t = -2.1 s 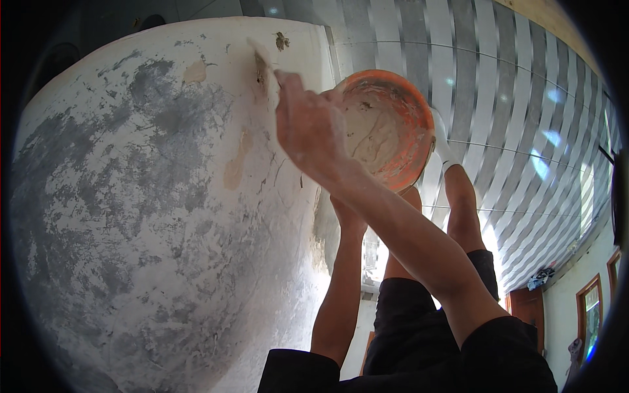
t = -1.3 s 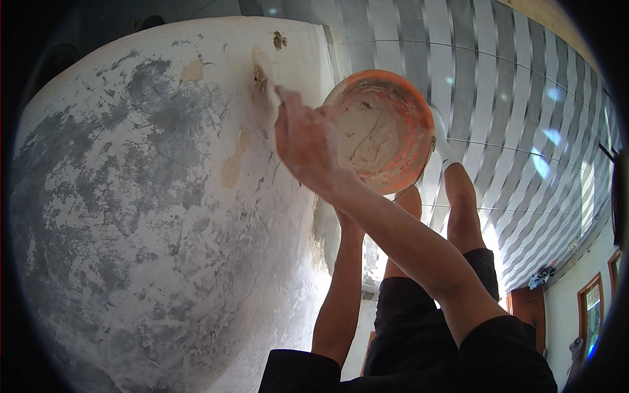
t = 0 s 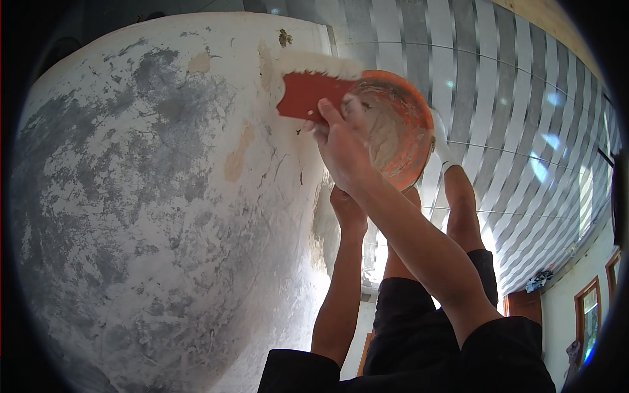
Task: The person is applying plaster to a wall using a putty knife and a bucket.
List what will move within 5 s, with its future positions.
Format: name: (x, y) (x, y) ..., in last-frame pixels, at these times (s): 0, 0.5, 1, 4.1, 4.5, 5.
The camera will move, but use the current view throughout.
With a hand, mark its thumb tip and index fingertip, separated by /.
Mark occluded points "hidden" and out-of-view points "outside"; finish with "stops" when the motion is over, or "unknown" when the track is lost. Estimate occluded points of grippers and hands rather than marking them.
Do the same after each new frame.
red putty knife: (314, 90) (292, 107) (282, 110) (288, 118) (292, 115) (289, 105)
left hand: (368, 181)/(359, 177) (353, 182)/(342, 176) (361, 180)/(335, 169) unknown
right hand: (324, 99)/(327, 97) (298, 122)/(300, 121) (290, 123)/(294, 121) (296, 128)/(302, 129) (295, 126)/(300, 126) (297, 122)/(300, 121)

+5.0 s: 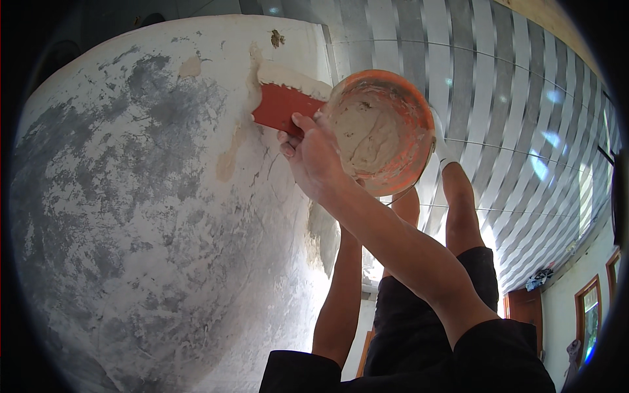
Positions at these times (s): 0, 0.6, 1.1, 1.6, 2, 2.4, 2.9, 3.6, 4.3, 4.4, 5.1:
orange plaster bucket: (378, 132) (377, 133) (377, 130) (375, 132) (385, 129) (370, 129) (388, 125) (394, 122) (391, 125) (383, 124) (383, 132)
red putty knife: (289, 101) (286, 108) (281, 82) (285, 92) (316, 90) (421, 119) (390, 124) (386, 141) (398, 138) (393, 133) (311, 70)
left hand: (360, 181)/(341, 172) (358, 180)/(344, 175) (341, 189)/(348, 179) (351, 187)/(347, 178) (364, 181)/(359, 176) (357, 179)/(353, 171) (372, 176)/(369, 169) (373, 179)/(370, 171) (369, 175)/(367, 169) (366, 173)/(364, 166) (363, 177)/(358, 176)
right hand: (297, 118)/(300, 117) (290, 120)/(293, 119) (292, 97)/(294, 96) (292, 103)/(294, 101) (327, 104)/(330, 102) (435, 130)/(434, 112) (409, 137)/(396, 113) (407, 147)/(394, 128) (412, 139)/(408, 123) (413, 133)/(407, 120) (319, 90)/(325, 75)

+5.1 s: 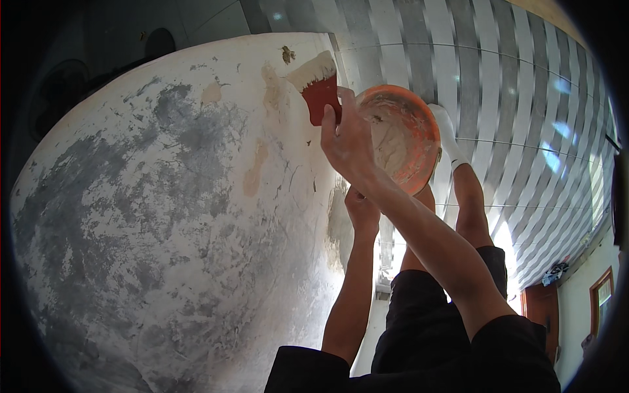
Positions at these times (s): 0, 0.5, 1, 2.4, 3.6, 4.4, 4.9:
red putty knife: (318, 89) (295, 94) (299, 90) (299, 87) (313, 86) (311, 83) (308, 83)
right hand: (327, 108)/(332, 92) (301, 124)/(307, 111) (303, 115)/(311, 105) (306, 112)/(314, 104) (313, 110)/(321, 103) (311, 104)/(319, 95) (309, 107)/(318, 97)

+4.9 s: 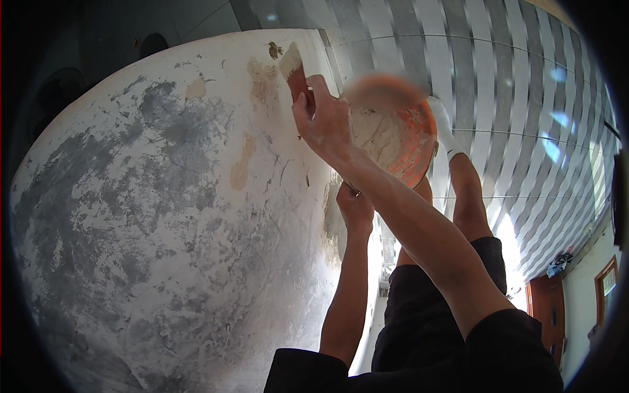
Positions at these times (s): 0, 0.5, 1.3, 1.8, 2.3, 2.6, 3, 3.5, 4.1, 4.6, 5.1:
red putty knife: (296, 76) (281, 82) (275, 76) (283, 70) (280, 71) (290, 73) (284, 75) (278, 76) (286, 77) (291, 82) (290, 106)
left hand: (370, 178)/(366, 183) (370, 178)/(366, 182) (366, 179)/(364, 182) (369, 178)/(367, 183) (371, 180)/(368, 184) (369, 180)/(366, 184) (372, 178)/(369, 183) (373, 179)/(368, 183) (371, 179)/(367, 183) (370, 180)/(365, 182) (372, 186)/(348, 170)
right hand: (297, 100)/(306, 89) (292, 103)/(299, 93) (287, 96)/(293, 90) (291, 92)/(297, 85) (289, 95)/(294, 87) (295, 97)/(300, 87) (289, 101)/(294, 94) (288, 103)/(292, 93) (292, 99)/(298, 91) (297, 105)/(305, 99) (297, 126)/(304, 120)

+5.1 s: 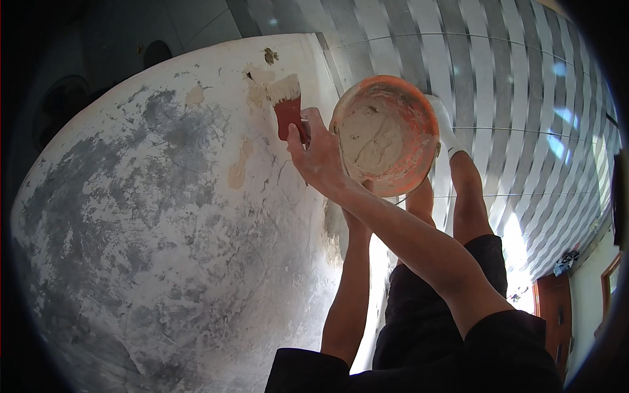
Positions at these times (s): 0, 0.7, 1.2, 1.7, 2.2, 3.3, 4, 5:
orange plaster bucket: (384, 136) (396, 139) (385, 134) (387, 154) (391, 182) (396, 202) (401, 206) (394, 207)
red putty knife: (287, 108) (348, 101) (401, 119) (402, 133) (394, 174) (395, 202) (400, 210) (400, 202)
left hand: (371, 185)/(348, 169) (377, 185)/(372, 178) (378, 186)/(371, 178) (385, 203)/(378, 195) (385, 228)/(380, 219) (386, 240)/(388, 238) (390, 243)/(391, 240) (386, 245)/(385, 237)
right hand: (294, 127)/(300, 122) (364, 118)/(368, 108) (420, 127)/(415, 108) (421, 137)/(412, 123) (412, 178)/(394, 164) (411, 207)/(400, 196) (411, 221)/(403, 202) (414, 205)/(415, 187)

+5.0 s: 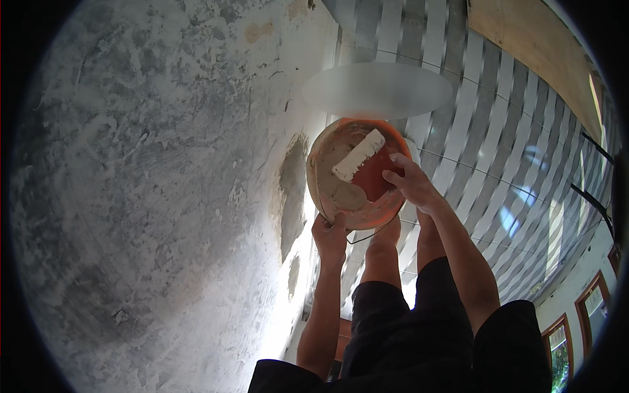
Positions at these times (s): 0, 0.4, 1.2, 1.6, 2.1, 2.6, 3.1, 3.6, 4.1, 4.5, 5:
red putty knife: (369, 167) (349, 135) (303, 108) (303, 102) (277, 97) (282, 94) (298, 92) (280, 103) stops
left hand: (341, 212)/(340, 207) (338, 209)/(338, 202) (332, 211)/(331, 204) (330, 213)/(329, 207) (329, 216)/(328, 212) (328, 214)/(327, 211) (327, 214)/(327, 209) (332, 213)/(329, 209) stops
right hand: (384, 170)/(386, 158) (359, 147)/(363, 138) (304, 125)/(313, 120) (302, 119)/(313, 117) (281, 121)/(285, 110) (286, 114)/(290, 107) (309, 104)/(305, 99) (286, 115)/(285, 110) (283, 113)/(282, 107) (283, 111)/(280, 105) (286, 112)/(284, 107)

